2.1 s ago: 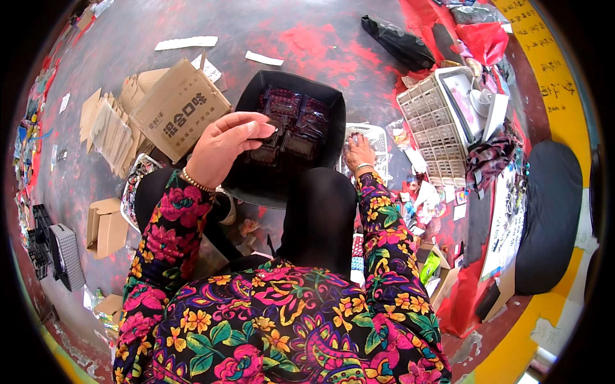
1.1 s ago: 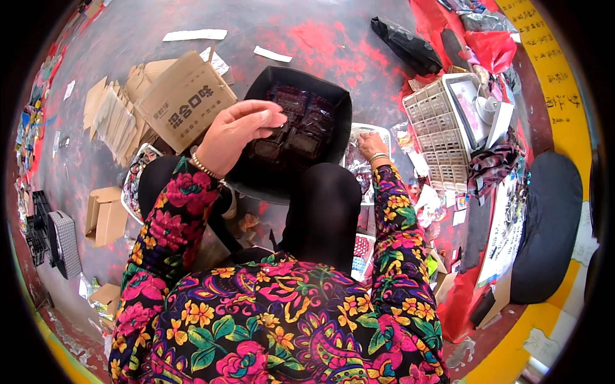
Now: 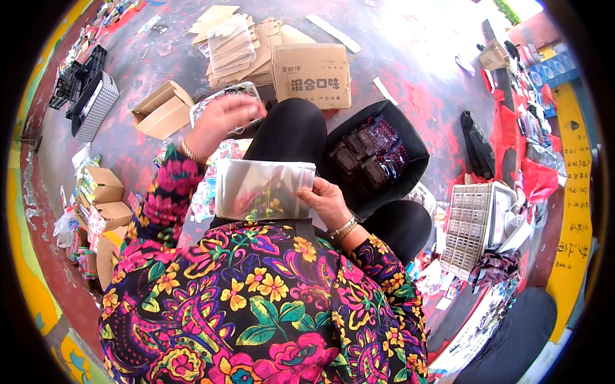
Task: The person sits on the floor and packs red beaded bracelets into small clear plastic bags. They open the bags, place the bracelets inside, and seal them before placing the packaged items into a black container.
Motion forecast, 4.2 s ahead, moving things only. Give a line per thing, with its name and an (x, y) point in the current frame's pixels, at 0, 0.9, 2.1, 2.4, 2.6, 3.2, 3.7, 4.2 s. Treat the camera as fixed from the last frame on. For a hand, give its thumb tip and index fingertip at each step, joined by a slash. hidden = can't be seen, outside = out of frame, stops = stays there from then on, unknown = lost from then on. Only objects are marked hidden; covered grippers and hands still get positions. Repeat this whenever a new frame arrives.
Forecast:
stack of clear plastic bags: (264, 190) (271, 191) (272, 192) (273, 193) (274, 196) stops
left hand: (252, 110)/(262, 107) (262, 185)/(270, 163) (263, 186)/(271, 164) (270, 187)/(282, 166) (289, 186)/(300, 169) (297, 179)/(298, 168) (295, 179)/(298, 168) (290, 184)/(297, 172)
right hand: (298, 190)/(297, 184) (315, 191)/(316, 190) (309, 190)/(313, 182) (311, 189)/(313, 188) (308, 189)/(313, 188) (308, 189)/(312, 188) (312, 194)/(322, 202) (304, 197)/(306, 194)

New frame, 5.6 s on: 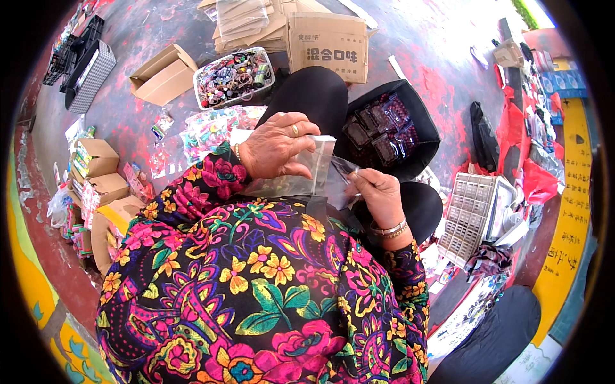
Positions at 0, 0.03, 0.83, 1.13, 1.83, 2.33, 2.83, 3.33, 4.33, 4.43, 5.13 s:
small clear plastic bag: (330, 180) (332, 181) (403, 128) (425, 73) (435, 90) (444, 98) (454, 83) (448, 92) (428, 131) (426, 137) (433, 126)
left hand: (307, 176)/(309, 148) (307, 176)/(308, 148) (295, 166)/(308, 150) (358, 94)/(364, 72) (425, 49)/(430, 55) (436, 71)/(439, 73) (440, 108)/(458, 111) (440, 112)/(457, 112) (439, 114)/(436, 120) (441, 112)/(437, 119) (435, 108)/(441, 109)
right hand: (354, 176)/(349, 179) (355, 176)/(351, 179) (443, 164)/(436, 161) (457, 127)/(449, 124) (449, 137)/(447, 130) (467, 137)/(466, 130) (470, 134)/(456, 124) (461, 132)/(455, 128) (448, 133)/(443, 132) (449, 133)/(444, 132) (465, 135)/(464, 132)

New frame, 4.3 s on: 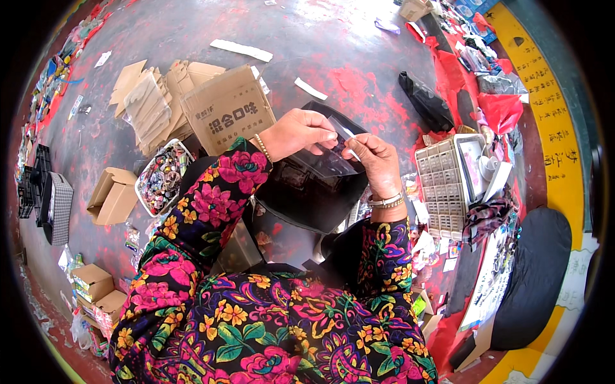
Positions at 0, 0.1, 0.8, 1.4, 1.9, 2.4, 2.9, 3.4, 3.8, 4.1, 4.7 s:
small clear plastic bag: (332, 152) (333, 158) (336, 144) (349, 117) (319, 162) (329, 158) (324, 156) stops
left hand: (332, 131)/(335, 137) (333, 128)/(336, 135) (329, 126)/(337, 123) (336, 141)/(356, 131) (331, 152)/(334, 137) (336, 146)/(335, 144) (325, 137)/(332, 139) (319, 150)/(326, 149) (323, 139)/(326, 139) (325, 140)/(328, 141) (335, 147)/(337, 134)
right hand: (353, 142)/(349, 143) (355, 141)/(350, 142) (373, 132)/(372, 129) (372, 127)/(364, 124) (347, 162)/(342, 162) (350, 155)/(350, 153) (345, 154)/(344, 150) (344, 155)/(342, 150) (353, 145)/(353, 132) (327, 160)/(327, 150) (334, 157)/(334, 153)

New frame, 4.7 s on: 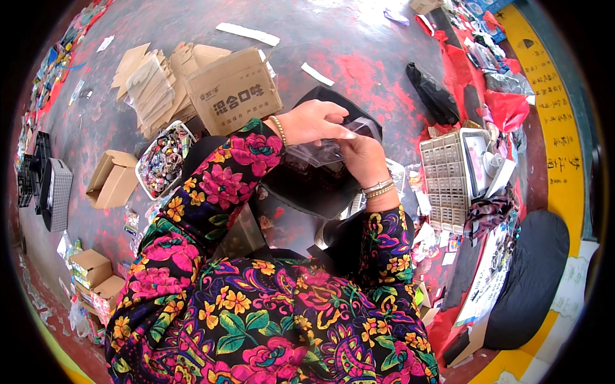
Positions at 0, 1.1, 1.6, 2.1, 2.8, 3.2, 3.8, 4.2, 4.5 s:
small clear plastic bag: (330, 144) (343, 138) (344, 126) (341, 127) (334, 101) (332, 102) (345, 103) (348, 107) (342, 117)
left hand: (343, 133)/(344, 119) (339, 138)/(345, 122) (338, 131)/(343, 116) (349, 122)/(349, 113) (324, 87)/(328, 95) (323, 80)/(329, 87) (323, 83)/(335, 91) (324, 88)/(335, 96) (332, 95)/(337, 104)
right hand: (341, 142)/(340, 139) (342, 141)/(341, 135) (343, 136)/(345, 117) (342, 136)/(344, 117) (361, 127)/(359, 113) (338, 155)/(334, 152) (318, 201)/(324, 190) (319, 203)/(323, 197) (326, 185)/(326, 182)

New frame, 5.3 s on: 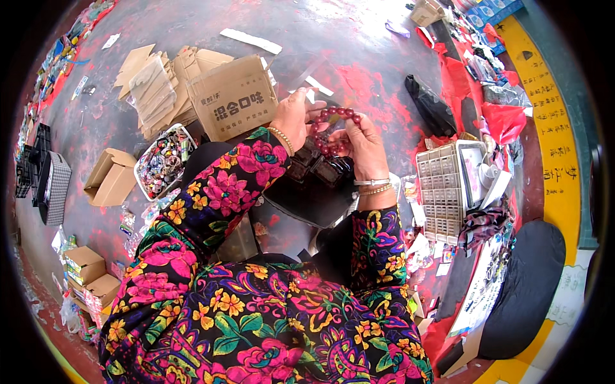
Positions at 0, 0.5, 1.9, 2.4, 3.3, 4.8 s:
small clear plastic bag: (315, 99) (317, 99) (346, 112) (334, 121) (348, 141) (338, 146)
red beaded bracelet: (335, 132) (322, 124) (317, 151) (342, 152) (373, 132) (344, 143)
left hand: (304, 90)/(317, 92) (299, 79)/(317, 77) (334, 104)/(341, 119) (332, 110)/(336, 104) (335, 135)/(343, 137) (346, 126)/(358, 128)
right hand: (349, 121)/(342, 120) (325, 139)/(329, 126) (328, 144)/(321, 141) (347, 159)/(344, 150) (399, 138)/(395, 124) (357, 144)/(359, 134)

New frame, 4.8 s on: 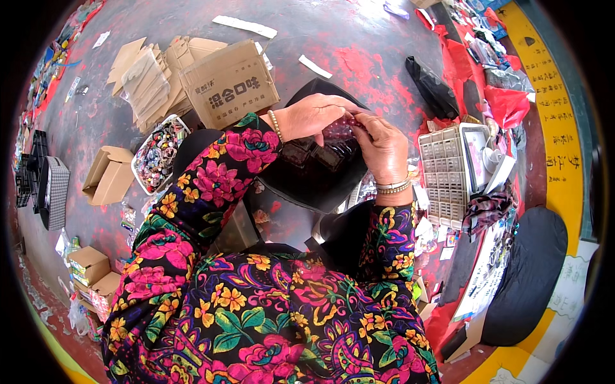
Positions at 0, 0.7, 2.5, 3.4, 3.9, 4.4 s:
small clear plastic bag: (338, 130) (332, 129) (354, 102) (349, 154) stops
red beaded bracelet: (344, 126) (336, 132) (338, 111) (333, 157) (339, 155) (347, 150)
left hand: (345, 108)/(358, 110) (329, 83)/(349, 89) (343, 106)/(346, 102) (341, 152)/(348, 142) (343, 150)/(349, 142) (338, 147)/(347, 140)
right hand: (358, 127)/(359, 117) (362, 128)/(361, 108) (416, 114)/(419, 104) (358, 158)/(351, 145) (356, 157)/(352, 148) (369, 152)/(369, 147)

